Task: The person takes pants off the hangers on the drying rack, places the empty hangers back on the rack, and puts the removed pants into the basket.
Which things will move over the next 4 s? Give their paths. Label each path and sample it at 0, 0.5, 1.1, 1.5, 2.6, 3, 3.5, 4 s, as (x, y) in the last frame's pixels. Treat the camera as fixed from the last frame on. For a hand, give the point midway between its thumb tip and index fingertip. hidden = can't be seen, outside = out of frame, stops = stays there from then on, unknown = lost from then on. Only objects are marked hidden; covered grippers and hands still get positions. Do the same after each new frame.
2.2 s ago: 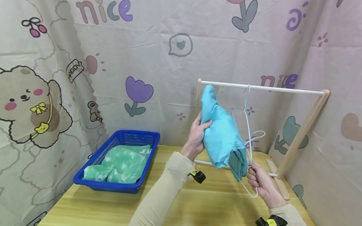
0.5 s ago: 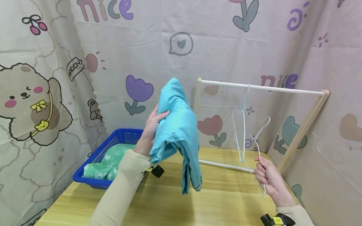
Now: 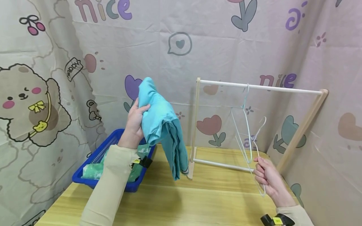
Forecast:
turquoise pants: (162, 122) (149, 115) (135, 111) (134, 114) (129, 132) (125, 142) (122, 154) (121, 154)
white wire hanger: (251, 152) (249, 153) (245, 155) (241, 157) (237, 162) stops
left hand: (141, 98) (122, 92) (108, 93) (108, 99) (111, 117) (107, 143) (106, 157) (105, 158)
right hand: (256, 161) (254, 162) (250, 164) (247, 166) (243, 172) stops

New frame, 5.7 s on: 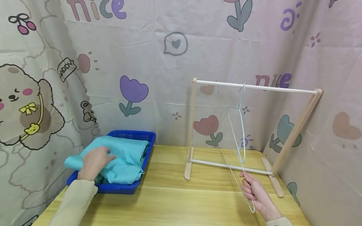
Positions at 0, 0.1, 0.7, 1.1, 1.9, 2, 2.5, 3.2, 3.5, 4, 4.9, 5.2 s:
white wire hanger: (236, 165) (236, 165) (233, 166) (232, 164) (239, 159) (239, 158) (240, 157) (240, 156) (242, 155) (246, 151) (258, 135) (259, 131)
left hand: (111, 158) (116, 156) (128, 165) (127, 168) (140, 158) (143, 157) (159, 145) (183, 135) (186, 129) (191, 127) stops
right hand: (241, 177) (240, 177) (238, 176) (236, 175) (244, 169) (245, 168) (246, 168) (246, 166) (246, 165) (248, 161) (260, 144) (261, 139)

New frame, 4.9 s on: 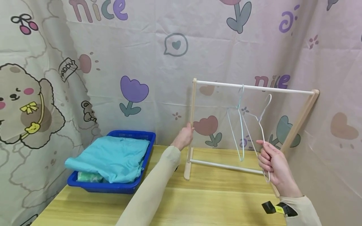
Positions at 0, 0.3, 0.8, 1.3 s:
white wire hanger: (257, 135) (259, 130) (266, 123) hidden
right hand: (259, 143) (261, 139) (270, 129) unknown

